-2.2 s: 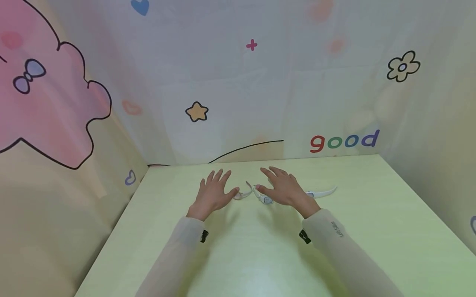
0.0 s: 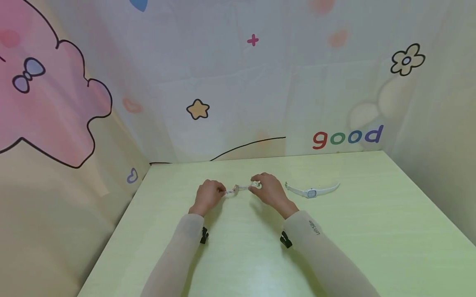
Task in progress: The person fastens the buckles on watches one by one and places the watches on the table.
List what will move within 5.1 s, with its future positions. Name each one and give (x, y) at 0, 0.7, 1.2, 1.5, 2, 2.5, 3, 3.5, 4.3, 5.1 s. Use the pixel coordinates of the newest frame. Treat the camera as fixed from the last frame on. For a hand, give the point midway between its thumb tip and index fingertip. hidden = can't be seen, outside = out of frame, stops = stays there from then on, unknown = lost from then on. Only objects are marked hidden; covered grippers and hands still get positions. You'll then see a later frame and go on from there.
round rose-gold watch with white strap: (237, 190) (238, 181) (247, 181) (251, 183) (253, 178) (257, 181) (259, 180) (259, 180) (263, 179) (265, 177)
left hand: (229, 190) (232, 182) (237, 181) (240, 181) (240, 178) (243, 173) (257, 172) (257, 170) (259, 165) (257, 162)
right hand: (251, 182) (252, 178) (253, 175) (255, 175) (259, 169) (264, 167) (264, 167) (265, 167) (270, 163) (274, 160)

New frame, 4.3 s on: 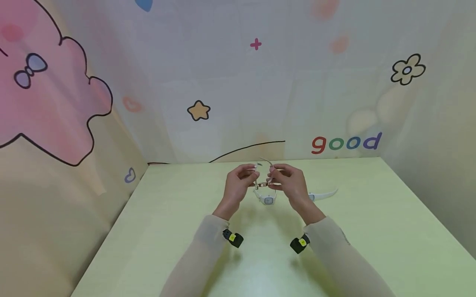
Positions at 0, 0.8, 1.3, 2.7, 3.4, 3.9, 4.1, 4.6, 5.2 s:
right hand: (270, 167) (274, 164) (274, 165) (272, 173) (272, 174) (271, 176) (272, 175) (272, 174) (270, 177)

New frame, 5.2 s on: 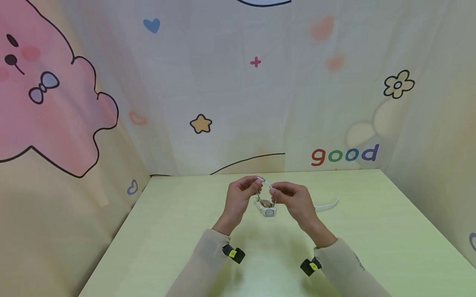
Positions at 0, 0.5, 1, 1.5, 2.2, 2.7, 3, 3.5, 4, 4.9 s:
left hand: (263, 178) (262, 176) (261, 177) (263, 178) (265, 179) (264, 179) (266, 181) (267, 182) (269, 184) (273, 187)

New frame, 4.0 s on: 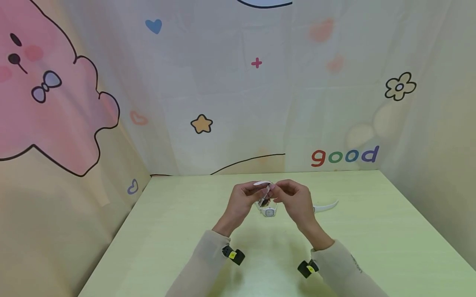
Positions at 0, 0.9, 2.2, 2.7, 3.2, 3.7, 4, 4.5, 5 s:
round rose-gold watch with white strap: (266, 197) (269, 197) (273, 191) (273, 190) (272, 190) (271, 191) (265, 193) (263, 198) (265, 198)

